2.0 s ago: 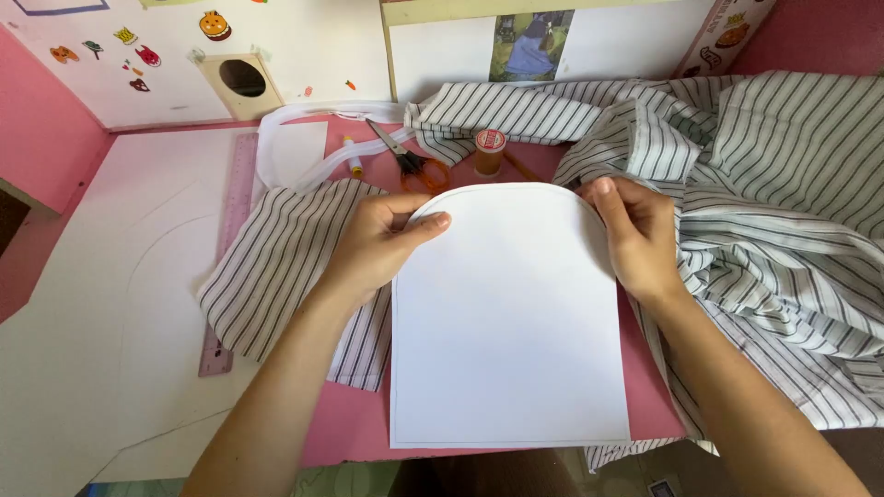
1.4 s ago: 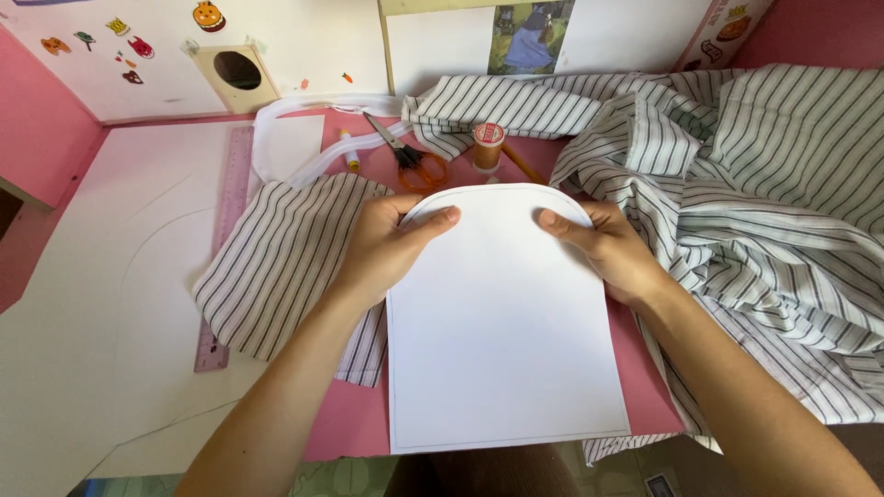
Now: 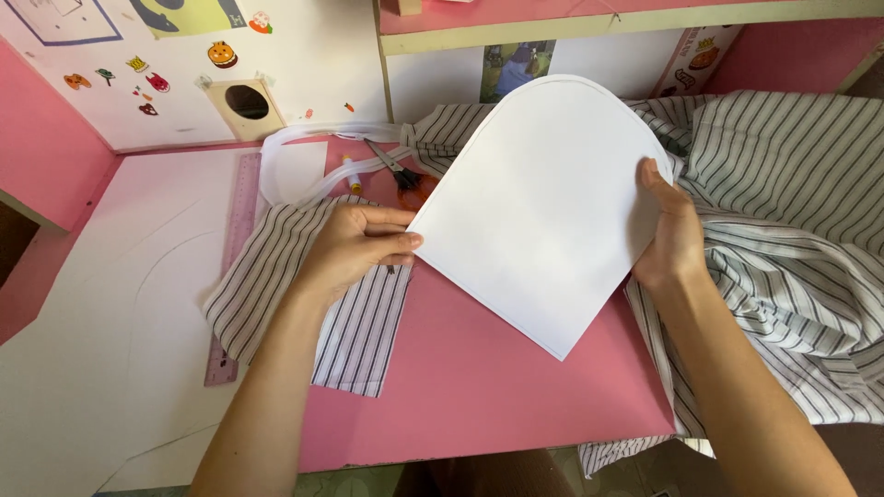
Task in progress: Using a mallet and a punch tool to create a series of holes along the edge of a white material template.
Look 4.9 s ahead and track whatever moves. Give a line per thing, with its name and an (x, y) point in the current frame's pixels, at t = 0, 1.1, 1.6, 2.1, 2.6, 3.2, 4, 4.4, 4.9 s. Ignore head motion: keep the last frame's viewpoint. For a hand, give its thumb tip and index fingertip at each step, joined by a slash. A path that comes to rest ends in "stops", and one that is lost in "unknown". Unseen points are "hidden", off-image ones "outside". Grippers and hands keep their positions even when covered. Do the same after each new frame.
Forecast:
white template with rounded end: (546, 214) (491, 314) (486, 369) (466, 371) stops
small cream mallet: hidden hidden (516, 221) (517, 222) (551, 180) (542, 180) (540, 185) stops
thin metal punch tool: hidden hidden hidden (383, 253) (404, 212) (511, 220) (520, 223) stops
left hand: (426, 240)/(421, 218) (411, 270)/(399, 255) (425, 294)/(420, 264) (403, 228)/(375, 230) (406, 232)/(401, 203) (524, 229)/(531, 203) (527, 236)/(530, 228) (527, 230)/(531, 223) (531, 229)/(530, 228)
right hand: (644, 153)/(633, 169) (556, 245)/(559, 223) (538, 248)/(542, 235) (543, 237)/(554, 231) (562, 210)/(550, 225) (553, 209)/(542, 225) stops

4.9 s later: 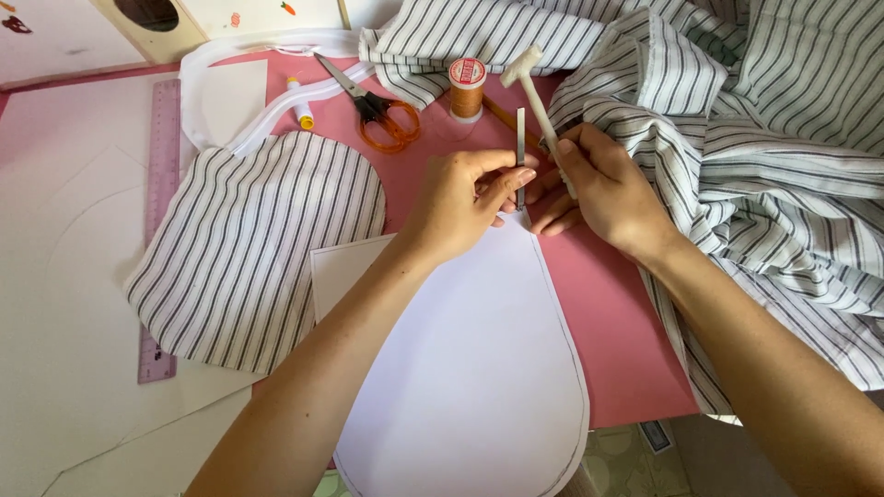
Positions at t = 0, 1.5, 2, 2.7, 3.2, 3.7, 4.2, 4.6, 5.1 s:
small cream mallet: (540, 113) (637, 15) (624, 88) (646, 117) (637, 108) (654, 75) (594, 119) stops
thin metal punch tool: (521, 159) (526, 163) (524, 161) (530, 168) (532, 175) (508, 161) (520, 167) stops
left hand: (530, 173)/(529, 171) (533, 184)/(528, 194) (529, 182)/(532, 185) (536, 186)/(535, 187) (537, 189)/(538, 187) (521, 177)/(520, 189) (526, 181)/(522, 195) (528, 185)/(530, 182) (531, 185)/(529, 191)
right hand: (554, 147)/(537, 167) (661, 80)/(661, 94) (675, 133)/(644, 138) (715, 133)/(688, 162) (698, 135)/(670, 156) (694, 113)/(668, 149) (647, 138)/(626, 168) stops

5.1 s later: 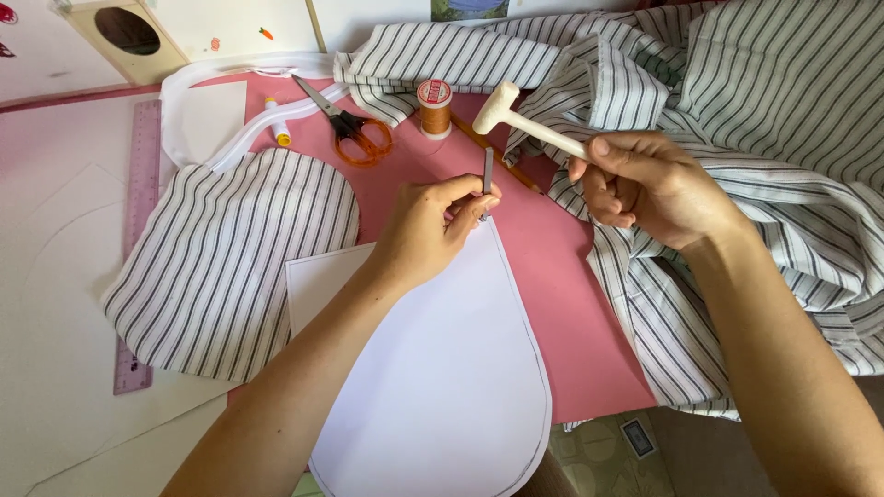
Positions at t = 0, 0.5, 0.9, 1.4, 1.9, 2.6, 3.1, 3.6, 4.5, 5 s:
small cream mallet: (544, 134) (559, 138) (603, 111) (564, 136) (562, 135) (563, 134) (562, 135) (564, 140) (552, 161) (590, 140)
right hand: (592, 149)/(575, 181) (614, 145)/(607, 179) (653, 128)/(635, 160) (617, 138)/(605, 174) (614, 142)/(602, 174) (612, 141)/(602, 174) (612, 144)/(603, 175) (620, 137)/(609, 172) (611, 162)/(604, 199) (642, 157)/(623, 176)

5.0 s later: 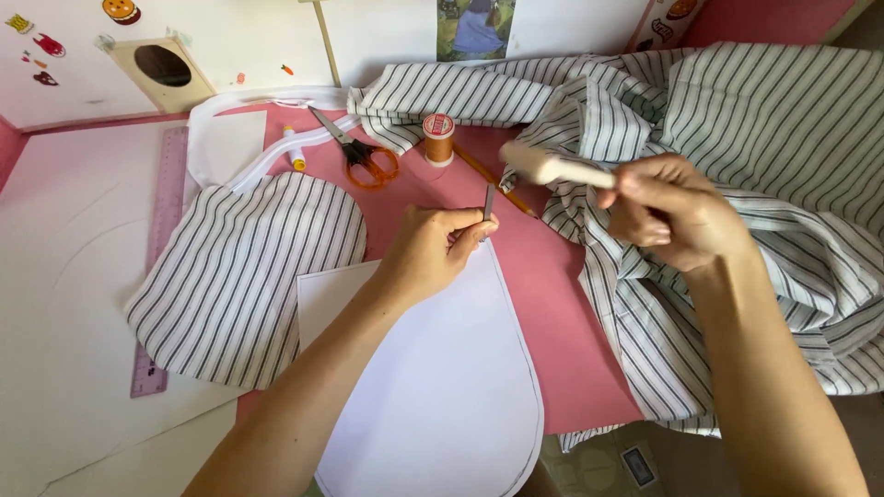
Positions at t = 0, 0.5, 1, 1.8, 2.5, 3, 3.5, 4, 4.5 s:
small cream mallet: (577, 173) (579, 182) (574, 172) (549, 157) (540, 165) (550, 160) (560, 151) (555, 195) (609, 167)
thin metal punch tool: (488, 210) (487, 211) (489, 213) (462, 196) (480, 203) (485, 205) (493, 210) (490, 219) (493, 211)
left hand: (490, 225)/(488, 230) (491, 226)/(484, 238) (489, 230)/(493, 225) (476, 210)/(464, 229) (486, 222)/(478, 235) (488, 224)/(480, 235) (490, 225)/(470, 240) (491, 228)/(486, 234) (490, 228)/(483, 238)
right hand: (623, 188)/(607, 204) (625, 192)/(611, 216) (620, 187)/(610, 214) (591, 176)/(587, 206) (584, 179)/(578, 212) (591, 176)/(583, 208) (603, 166)/(594, 205) (608, 199)/(609, 224) (661, 181)/(650, 211)

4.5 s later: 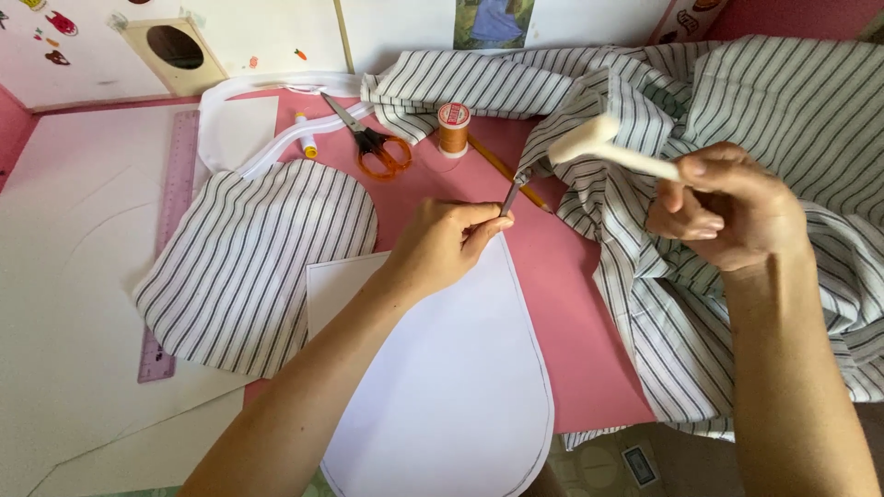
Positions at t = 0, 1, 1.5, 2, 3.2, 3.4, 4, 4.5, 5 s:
small cream mallet: (633, 159) (540, 150) (515, 173) stops
thin metal punch tool: (508, 203) (497, 200) (486, 194) (494, 196) stops
left hand: (505, 220)/(497, 230) (501, 216)/(496, 231) (496, 209)/(498, 208) (501, 213)/(498, 219) (500, 212)/(493, 232) stops
right hand: (688, 174)/(675, 206) (546, 191)/(540, 226) (534, 192)/(546, 237) (538, 191)/(543, 239) stops

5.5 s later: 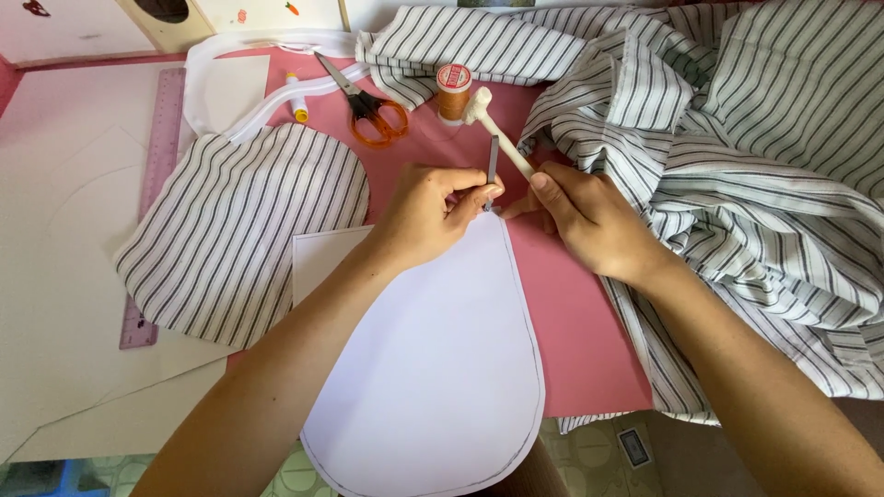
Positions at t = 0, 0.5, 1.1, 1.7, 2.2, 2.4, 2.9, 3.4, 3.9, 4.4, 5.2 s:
small cream mallet: (506, 144) (589, 86) (592, 123) (614, 102) (553, 101) (525, 127) (517, 146) (532, 135) stops
thin metal punch tool: (492, 171) (491, 174) (490, 177) (490, 179) (485, 169) (476, 169) (475, 163) (486, 167) (497, 165) stops
left hand: (492, 187)/(491, 201) (497, 193)/(482, 210) (496, 195)/(467, 217) (495, 199)/(472, 221) (487, 192)/(481, 205) (484, 191)/(480, 198) (482, 182)/(478, 192) (491, 187)/(486, 196) (497, 184)/(489, 203) (496, 186)/(497, 195) (496, 186)/(491, 203)
right hand: (532, 169)/(535, 221) (635, 141)/(616, 192) (651, 156)/(671, 220) (692, 141)/(706, 204) (585, 144)/(567, 195) (534, 167)/(516, 201) (530, 182)/(514, 207) (553, 176)/(525, 204) stops

